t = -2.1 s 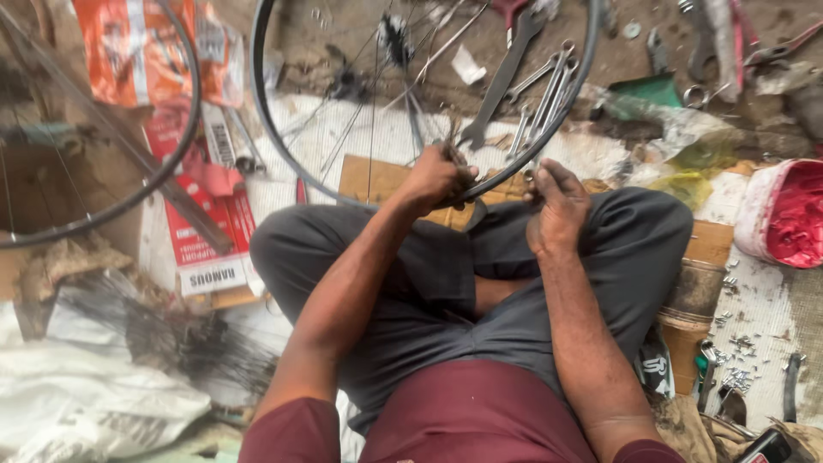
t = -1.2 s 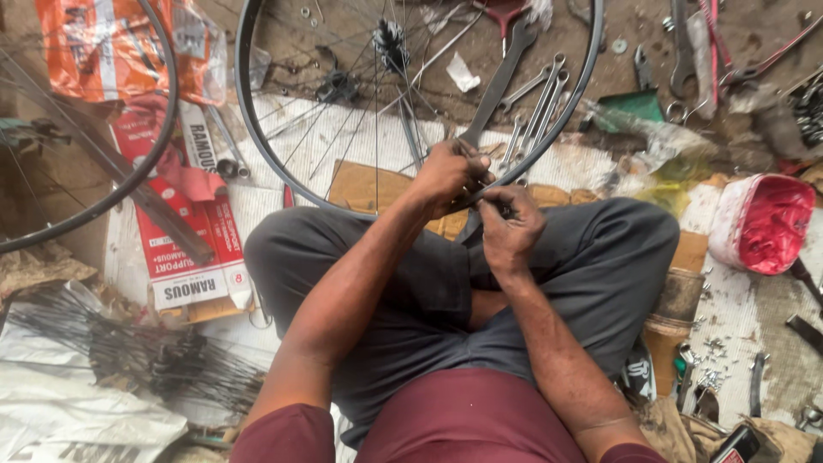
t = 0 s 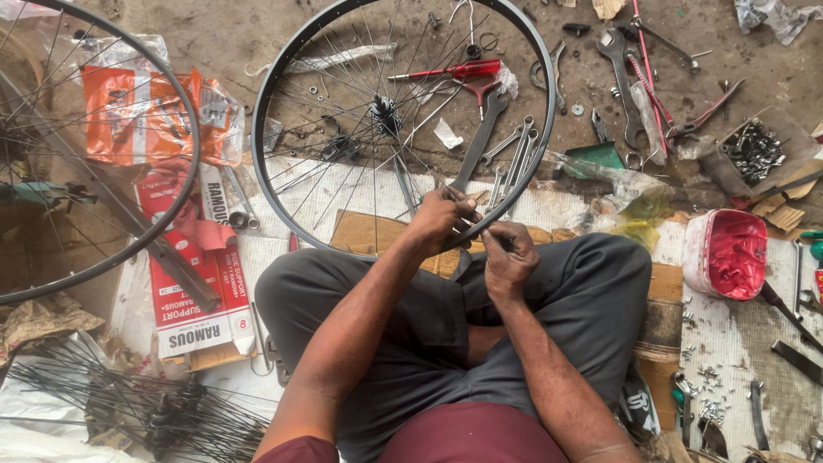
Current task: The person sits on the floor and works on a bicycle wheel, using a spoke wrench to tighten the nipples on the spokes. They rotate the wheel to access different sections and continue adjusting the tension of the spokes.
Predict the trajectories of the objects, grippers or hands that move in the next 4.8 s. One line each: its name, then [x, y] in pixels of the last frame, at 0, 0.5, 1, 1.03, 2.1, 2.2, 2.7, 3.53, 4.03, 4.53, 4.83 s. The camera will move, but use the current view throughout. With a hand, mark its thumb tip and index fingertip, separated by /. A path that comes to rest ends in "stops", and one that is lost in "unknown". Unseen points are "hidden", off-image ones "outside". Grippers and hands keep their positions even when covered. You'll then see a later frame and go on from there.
partly laced bicycle wheel with dark grey rim: [404, 125] [406, 122] [410, 124] [409, 124] [411, 129] [416, 131] [419, 126] [417, 129] stops
left hand: [472, 199]/[466, 202] [473, 199]/[467, 202] [476, 202]/[471, 204] [476, 202]/[470, 204] [479, 219]/[469, 226] [490, 215]/[479, 223] [502, 210]/[498, 219] [501, 212]/[497, 216] [499, 212]/[494, 215] [497, 216]/[493, 229] [494, 216]/[490, 230]

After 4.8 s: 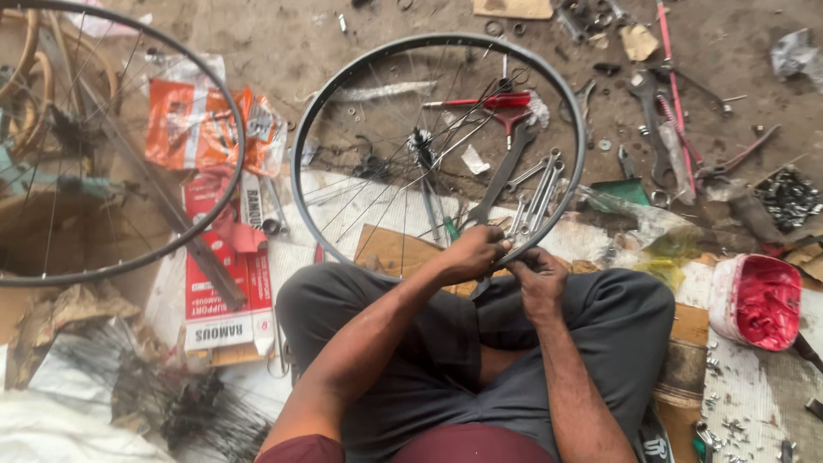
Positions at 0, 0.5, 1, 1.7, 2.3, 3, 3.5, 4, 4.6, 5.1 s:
partly laced bicycle wheel with dark grey rim: [438, 154] [425, 156] [411, 171] [406, 167] [402, 170] [406, 185] [414, 183] [418, 184] [409, 173] [427, 140]
left hand: [510, 241]/[506, 255] [472, 229]/[474, 219] unknown
right hand: [509, 261]/[512, 254] [497, 263]/[502, 257] [474, 291]/[478, 285] [468, 292]/[474, 281] [466, 298]/[473, 291] [473, 306]/[477, 293] [475, 300]/[480, 289] [479, 305]/[483, 291] [479, 261]/[483, 254] [489, 246]/[494, 240]

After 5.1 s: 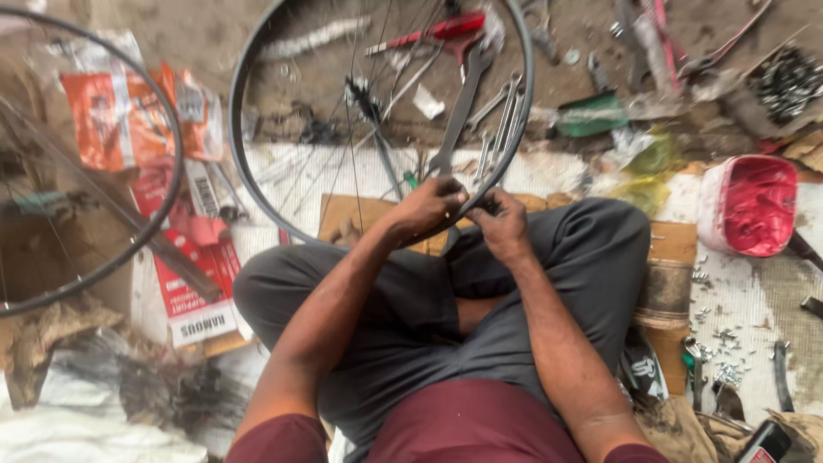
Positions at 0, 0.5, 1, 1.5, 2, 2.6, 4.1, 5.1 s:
partly laced bicycle wheel with dark grey rim: [382, 105] [384, 110] [381, 119] [381, 116] [387, 111] [367, 149] [358, 112] [347, 104]
left hand: [462, 193]/[461, 201] [474, 195]/[465, 206] [470, 199]/[465, 209] [469, 196]/[460, 207] [472, 193]/[472, 204] [415, 168]/[416, 164] [381, 183]/[375, 169] [378, 110]/[369, 108]
right hand: [466, 210]/[470, 203] [475, 213]/[476, 206] [476, 215]/[476, 210] [476, 213]/[474, 208] [480, 210]/[478, 206] [465, 231]/[463, 224] [492, 169]/[490, 161] [449, 181]/[446, 176]

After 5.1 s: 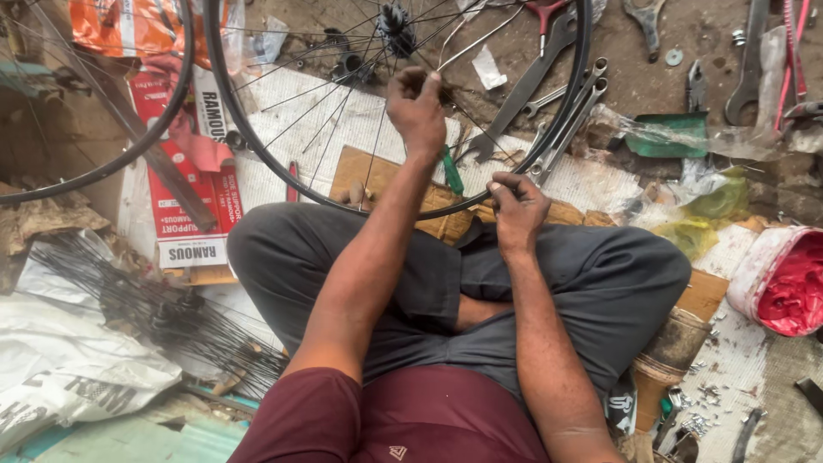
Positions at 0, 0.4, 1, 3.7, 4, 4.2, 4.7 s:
partly laced bicycle wheel with dark grey rim: [399, 58] [390, 35] [405, 58] [428, 88] [439, 86] stops
left hand: [434, 72]/[423, 66] [433, 29]/[424, 12] [440, 70]/[449, 76] unknown
right hand: [495, 185]/[494, 177] [494, 184]/[494, 177] [535, 180]/[538, 171] [447, 184]/[449, 201] [450, 180]/[449, 197] [451, 181]/[451, 197] [461, 181]/[462, 197]

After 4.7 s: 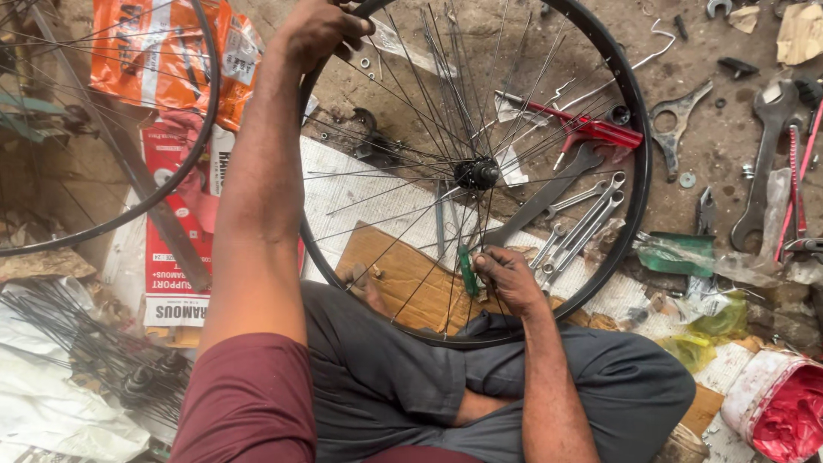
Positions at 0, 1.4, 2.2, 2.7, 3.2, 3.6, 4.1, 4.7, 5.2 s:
partly laced bicycle wheel with dark grey rim: [469, 161] [498, 150] [503, 153] [516, 185] [508, 162] [504, 171] [512, 173] [507, 166] [497, 174]
left hand: [365, 24]/[362, 22] [324, 200]/[307, 155] [527, 277]/[512, 271] [547, 311]/[536, 295] [553, 303]/[542, 289] [549, 304]/[538, 293] [555, 303]/[548, 293] [550, 297]/[553, 273] [551, 293]/[546, 274]
right hand: [478, 256]/[475, 269] [500, 226]/[498, 240] [518, 248]/[517, 255] [650, 280]/[666, 267] [602, 337]/[603, 325] [597, 346]/[593, 340] [575, 340]/[573, 331] [553, 323]/[558, 315] [550, 314]/[564, 310]

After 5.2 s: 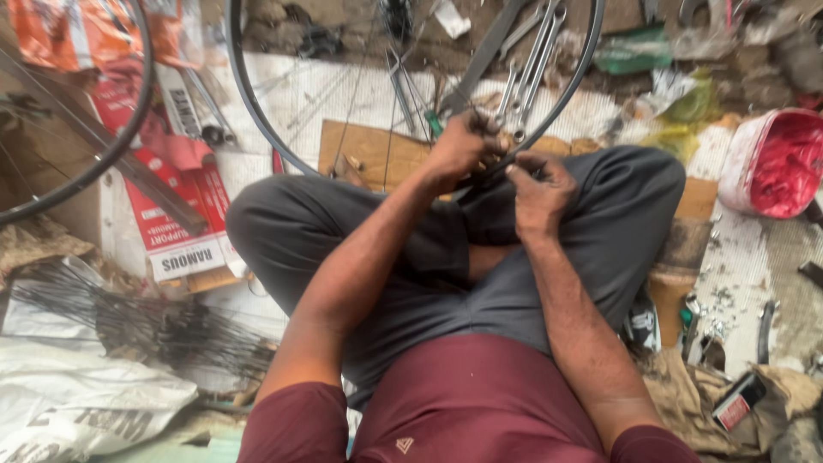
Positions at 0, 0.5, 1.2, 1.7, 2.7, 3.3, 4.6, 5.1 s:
partly laced bicycle wheel with dark grey rim: [414, 49] [416, 31] [419, 33] [421, 26] [415, 26] [413, 25] [409, 19] [406, 28]
left hand: [503, 146]/[494, 134] [510, 143]/[496, 134] [514, 139]/[501, 132] [512, 138]/[499, 133] [499, 148]/[493, 147] [502, 148]/[492, 148] [498, 146]/[481, 152] [473, 161]/[464, 161]
right hand: [510, 168]/[519, 158] [512, 163]/[519, 154] [514, 164]/[518, 158] [511, 162]/[519, 157] [504, 167]/[519, 131] [504, 169]/[515, 135] [579, 114]/[579, 111] [525, 119]/[533, 120]

